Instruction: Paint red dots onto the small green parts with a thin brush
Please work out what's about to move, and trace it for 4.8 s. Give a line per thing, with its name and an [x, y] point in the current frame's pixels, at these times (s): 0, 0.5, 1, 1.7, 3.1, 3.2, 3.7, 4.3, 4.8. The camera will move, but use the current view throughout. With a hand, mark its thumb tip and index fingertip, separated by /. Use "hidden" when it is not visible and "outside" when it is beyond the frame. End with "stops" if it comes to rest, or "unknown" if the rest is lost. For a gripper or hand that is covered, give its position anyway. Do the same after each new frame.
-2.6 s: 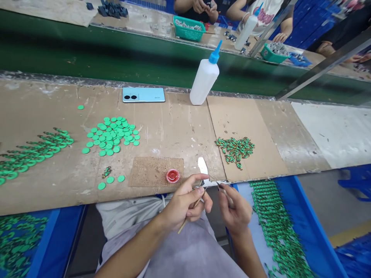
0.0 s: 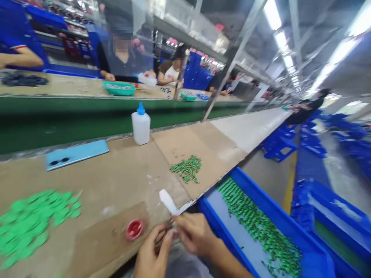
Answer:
thin wooden brush: [161, 237] [168, 240] [171, 231] [166, 228] [168, 231] [168, 231] [167, 234] hidden hidden
small knife with pale wrapped handle: [175, 225] [175, 235] [184, 216] [180, 222] [181, 230] [178, 233] [179, 233] [180, 224] [174, 201]
small green and brown part: hidden hidden [168, 245] hidden [160, 251] [159, 250] [156, 250] hidden hidden
left hand: [176, 228]/[176, 234] [175, 232]/[182, 227] [177, 230]/[177, 216] [166, 232]/[172, 244] [172, 236]/[167, 234] [172, 235]/[166, 234] [168, 230]/[171, 236] [167, 232]/[173, 236] [156, 241]/[168, 251]
right hand: [182, 228]/[171, 221] [183, 234]/[171, 226] [189, 224]/[180, 213] [185, 225]/[177, 217] [183, 230]/[175, 225] [182, 229]/[174, 224] [182, 230]/[173, 225] [182, 222]/[175, 216] [178, 216]/[174, 210]

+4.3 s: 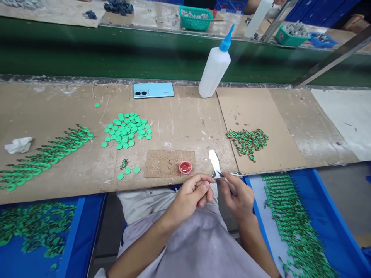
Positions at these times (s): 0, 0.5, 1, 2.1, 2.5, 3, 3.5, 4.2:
thin wooden brush: hidden hidden [181, 195] [229, 165] [220, 156] [201, 159] stops
small knife with pale wrapped handle: [226, 181] [229, 160] stops
small green and brown part: hidden hidden hidden [150, 176] [154, 177] [163, 172] stops
left hand: [212, 181]/[213, 186] [206, 183]/[210, 194] [169, 185]/[176, 188] [161, 175]/[159, 169] [162, 175]/[159, 178] [169, 174]/[167, 169] [167, 173]/[168, 166] [168, 174]/[167, 169]
right hand: [223, 180]/[219, 173] [221, 174]/[224, 168] [193, 215]/[188, 211] [222, 161]/[214, 163] [211, 157]/[207, 160] [190, 161]/[189, 167] stops

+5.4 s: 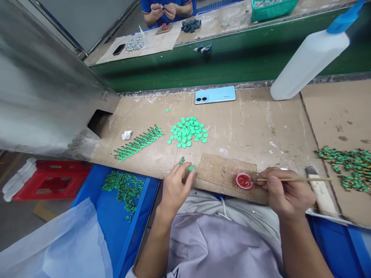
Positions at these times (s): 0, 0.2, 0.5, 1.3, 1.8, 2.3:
thin wooden brush: [292, 179] [289, 179] [288, 178] [270, 172] [268, 173] [283, 175]
green plastic disc: [191, 168] [190, 169] [189, 167] [223, 181] [229, 184] [227, 183]
left hand: [189, 171]/[191, 166] [190, 172]/[192, 167] [189, 170]/[190, 169] [229, 184]/[227, 179] [235, 188]/[232, 182] [235, 188]/[230, 181]
right hand: [264, 176]/[260, 177] [263, 176]/[261, 178] [264, 175]/[259, 179] [253, 170]/[251, 180] [251, 171]/[249, 180] [263, 173]/[257, 179]

